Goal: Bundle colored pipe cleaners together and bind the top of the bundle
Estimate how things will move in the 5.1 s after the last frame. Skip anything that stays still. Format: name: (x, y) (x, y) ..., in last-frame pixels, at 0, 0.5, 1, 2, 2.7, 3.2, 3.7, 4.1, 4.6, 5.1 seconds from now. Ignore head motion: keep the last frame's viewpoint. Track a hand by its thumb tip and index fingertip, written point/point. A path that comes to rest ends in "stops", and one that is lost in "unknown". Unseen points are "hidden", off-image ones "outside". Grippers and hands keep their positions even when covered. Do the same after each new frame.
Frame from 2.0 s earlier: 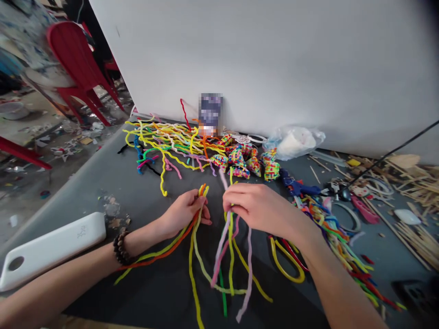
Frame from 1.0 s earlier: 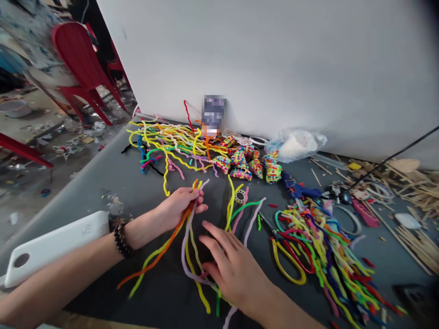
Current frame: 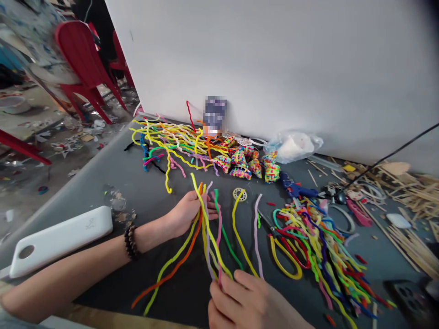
bundle of colored pipe cleaners: (198, 239) (197, 237) (192, 233) (143, 206) (191, 251) (202, 257) (205, 259) stops
left hand: (210, 196)/(210, 199) (205, 193)/(205, 195) (198, 188)/(198, 193) (164, 146)/(161, 141) (205, 198)/(206, 200) (213, 206)/(211, 206) (219, 209)/(216, 210) (220, 211)/(217, 214) (217, 208)/(215, 212) (213, 211)/(216, 210)
right hand: (214, 311)/(212, 307) (219, 294)/(216, 309) (214, 300)/(225, 304) (243, 265)/(244, 268) (231, 230)/(236, 221) (222, 230)/(220, 234) (218, 233)/(221, 246) (228, 215)/(228, 233) (230, 217)/(241, 232) (245, 236)/(250, 248)

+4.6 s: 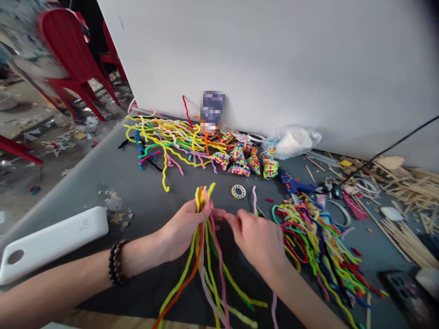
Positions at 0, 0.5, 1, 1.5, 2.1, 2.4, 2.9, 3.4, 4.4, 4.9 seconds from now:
left hand: (216, 205)/(215, 210) (212, 209)/(215, 208) (223, 211)/(221, 216) (225, 211)/(222, 218) (224, 209)/(221, 218) (224, 209)/(222, 214) (222, 209)/(221, 214) (222, 208)/(218, 215) (221, 207)/(223, 213) (223, 210)/(225, 215)
right hand: (230, 215)/(240, 229) (244, 233)/(250, 244) (218, 242)/(225, 248) (218, 195)/(220, 206) (219, 198)/(220, 184) (218, 199)/(217, 186) (217, 199)/(219, 188) (216, 199)/(217, 199) (218, 197)/(219, 197) (219, 194)/(218, 194)

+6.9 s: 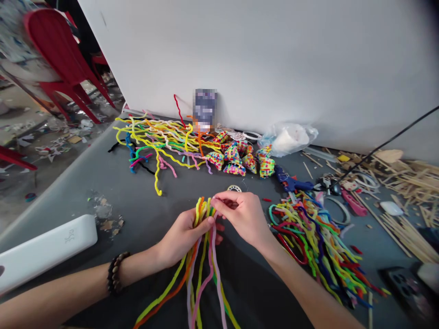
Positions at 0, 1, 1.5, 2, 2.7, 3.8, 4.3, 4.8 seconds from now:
bundle of colored pipe cleaners: (198, 267) (100, 199) (144, 220) (199, 273) (196, 274) (196, 272) (192, 273) (195, 270)
left hand: (216, 215)/(219, 218) (130, 144)/(153, 146) (169, 164)/(180, 174) (218, 214)/(213, 228) (222, 224)/(222, 232) (217, 209)/(225, 229) (216, 217)/(219, 235) (215, 210)/(215, 220)
right hand: (213, 199)/(211, 203) (264, 172)/(263, 172) (249, 184)/(247, 187) (212, 203)/(210, 207) (207, 210)/(205, 207) (209, 205)/(206, 208) (206, 209)/(202, 212) (212, 202)/(209, 207)

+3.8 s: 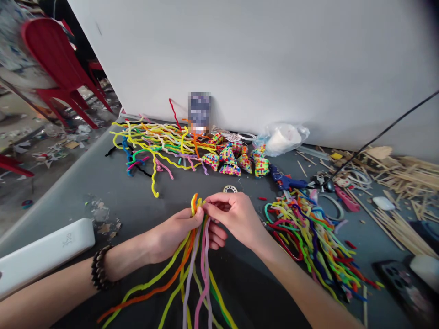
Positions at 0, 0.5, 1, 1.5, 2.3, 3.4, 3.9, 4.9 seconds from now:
left hand: (211, 208)/(220, 227) (211, 216)/(215, 234) (210, 210)/(211, 219) (213, 216)/(206, 231) (210, 214)/(211, 229) (217, 228)/(210, 237) (214, 224)/(209, 235) (212, 219)/(207, 237)
right hand: (205, 205)/(201, 208) (201, 208)/(198, 211) (208, 202)/(204, 206) (212, 202)/(209, 208) (204, 204)/(202, 206) (205, 208)/(199, 210) (204, 209)/(200, 211) (217, 211)/(208, 218)

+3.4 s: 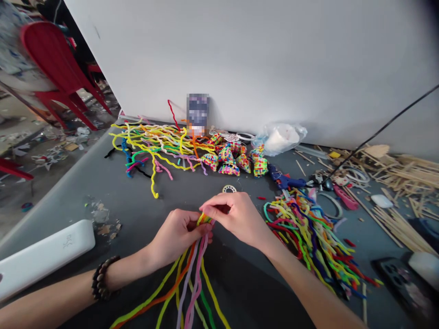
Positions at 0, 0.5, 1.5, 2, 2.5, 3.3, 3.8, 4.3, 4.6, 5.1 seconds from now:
bundle of colored pipe cleaners: (191, 274) (189, 274) (196, 275) (196, 280) (196, 272) (201, 271) (202, 269) (202, 264) (201, 260) (200, 257)
left hand: (216, 228)/(209, 237) (213, 223)/(209, 235) (211, 218)/(206, 237) (215, 224)/(211, 239) (216, 233)/(214, 239) (190, 243)/(200, 222) (202, 231)/(208, 214) (204, 231)/(209, 213) stops
right hand: (204, 208)/(198, 210) (203, 209)/(199, 210) (216, 211)/(207, 218) (216, 211)/(205, 218) (207, 196)/(206, 200) (198, 199)/(197, 203) (197, 195)/(193, 194) (214, 212)/(200, 206) (213, 212)/(199, 204) (208, 195)/(196, 195)

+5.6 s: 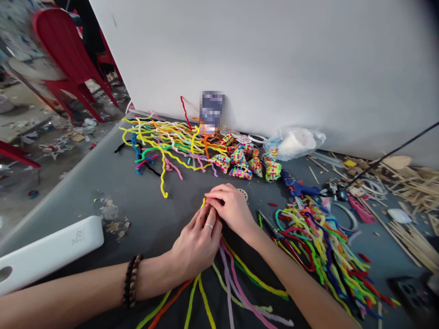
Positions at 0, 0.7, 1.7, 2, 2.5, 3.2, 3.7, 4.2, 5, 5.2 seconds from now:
small roll of tape: (243, 195) (243, 195) (240, 195) (240, 196) (238, 199) (233, 201) (224, 220) (218, 211) (220, 225) (223, 230)
left hand: (216, 233)/(219, 217) (217, 233)/(218, 217) (216, 232)/(223, 214) (216, 232)/(223, 214) (222, 232)/(226, 214) (219, 204)/(226, 190) (208, 214)/(223, 221) (220, 209)/(215, 217) (217, 217)/(219, 224) (212, 219)/(223, 225)
right hand: (209, 198)/(203, 197) (212, 199)/(199, 200) (248, 200)/(239, 193) (246, 202)/(237, 198) (244, 201)/(240, 200) (241, 202)/(237, 200) (230, 224)/(231, 222) (227, 228)/(224, 219) (226, 238)/(226, 231) (228, 240)/(228, 233)

